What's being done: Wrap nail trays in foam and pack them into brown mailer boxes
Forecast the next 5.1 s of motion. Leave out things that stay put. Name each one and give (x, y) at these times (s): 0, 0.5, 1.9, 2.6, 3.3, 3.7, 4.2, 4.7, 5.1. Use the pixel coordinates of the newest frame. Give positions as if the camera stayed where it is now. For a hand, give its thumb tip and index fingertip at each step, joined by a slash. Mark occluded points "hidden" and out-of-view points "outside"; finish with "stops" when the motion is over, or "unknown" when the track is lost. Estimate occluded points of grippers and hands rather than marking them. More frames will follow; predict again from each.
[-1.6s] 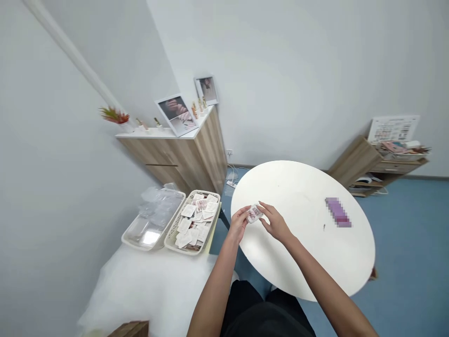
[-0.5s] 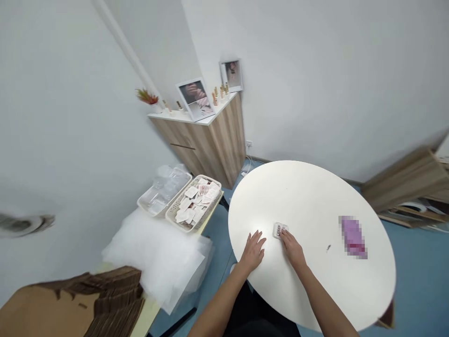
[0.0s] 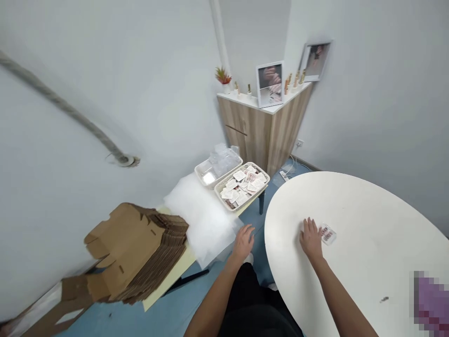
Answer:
small clear nail tray: (328, 234) (328, 234) (328, 234) (328, 234) (330, 229) (355, 237) (371, 263) (351, 263) (357, 269)
white foam sheet: hidden (203, 224) (275, 237) (333, 280) (330, 280) (330, 280) (334, 246) (329, 242) (329, 242)
left hand: (255, 235)/(256, 229) (201, 237)/(200, 229) (284, 250)/(295, 249) (328, 303)/(345, 299) (313, 275)/(311, 255) (319, 272)/(316, 246) (325, 253)/(341, 239) (308, 251)/(321, 243) (309, 263)/(319, 255)
right hand: (302, 232)/(302, 219) (218, 232)/(211, 227) (320, 267)/(306, 254) outside/(355, 319) (324, 239)/(330, 227) (342, 243)/(351, 231) (356, 276)/(351, 252) (335, 270)/(323, 250) (340, 273)/(337, 261)

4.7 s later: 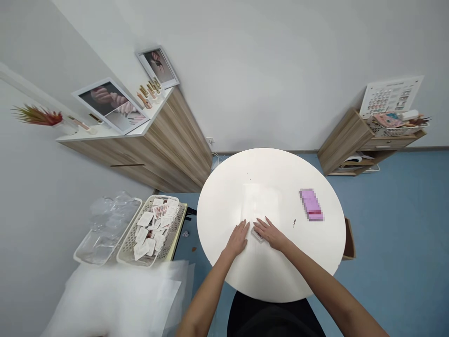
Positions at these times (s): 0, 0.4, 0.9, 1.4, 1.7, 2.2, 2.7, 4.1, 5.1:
small clear nail tray: (258, 233) (261, 236) (259, 248) (259, 248) (259, 248) (260, 239) (257, 235) (257, 235) hidden
left hand: (246, 239)/(250, 224) (250, 248)/(254, 235) (248, 256)/(251, 242) (247, 253)/(251, 253) (245, 244)/(249, 241) (243, 239)/(246, 233) (266, 260)/(268, 243) (247, 242)/(246, 244) (254, 246)/(263, 237)
right hand: (267, 237)/(253, 229) (270, 236)/(266, 228) (269, 251)/(267, 238) (281, 254)/(275, 251) (278, 244)/(274, 243) (274, 237)/(275, 241) (279, 240)/(283, 236) (267, 260)/(255, 242) (268, 244)/(260, 235)

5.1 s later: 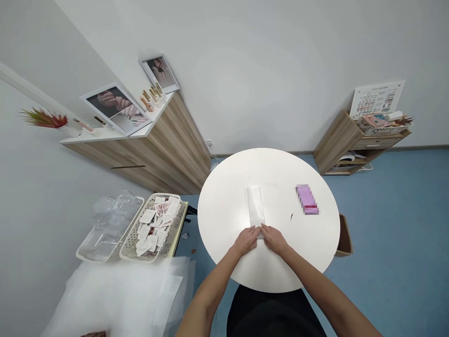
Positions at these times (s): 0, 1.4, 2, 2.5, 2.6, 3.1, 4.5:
left hand: (254, 239)/(262, 230) (258, 233)/(257, 228) (252, 232)/(258, 221) (253, 223)/(257, 219) (254, 225)/(257, 219) (188, 334)/(185, 321) outside
right hand: (267, 236)/(259, 229) (263, 231)/(260, 229) (264, 217)/(261, 214) (263, 222)/(257, 220) (262, 222)/(256, 219) (215, 276)/(211, 273) outside

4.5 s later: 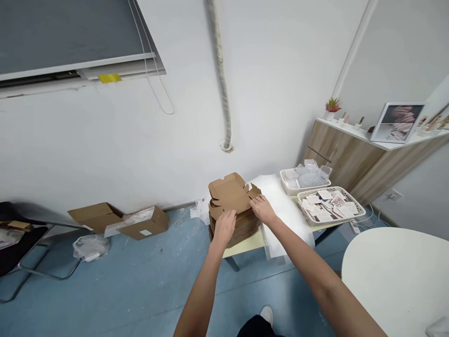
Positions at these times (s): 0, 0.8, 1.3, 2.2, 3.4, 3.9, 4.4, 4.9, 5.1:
brown cardboard mailer box: (232, 196) (414, 280) outside outside outside outside outside outside outside
left hand: (235, 216)/(238, 216) (376, 292)/(398, 297) outside outside outside outside unknown
right hand: (255, 204)/(252, 207) (444, 336)/(423, 304) outside outside outside outside outside unknown

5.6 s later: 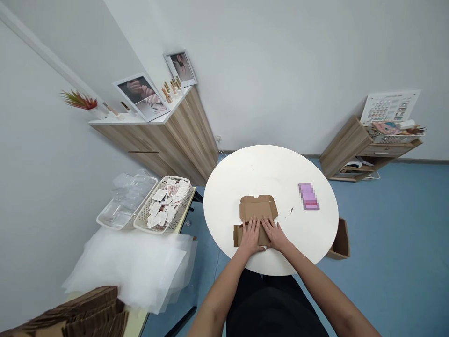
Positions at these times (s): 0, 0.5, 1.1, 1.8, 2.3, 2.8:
brown cardboard mailer box: (257, 221) (258, 220) (258, 220) (259, 220) (239, 213) (230, 204)
left hand: (266, 247)/(259, 219) (240, 236)/(243, 221) (249, 229)/(249, 224) (244, 230)/(246, 227) (245, 237)/(237, 217) (236, 226)/(225, 208)
right hand: (265, 247)/(259, 221) (266, 249)/(260, 220) (267, 249)/(260, 219) (267, 249)/(260, 219) (255, 236)/(241, 212) (255, 203)/(263, 194)

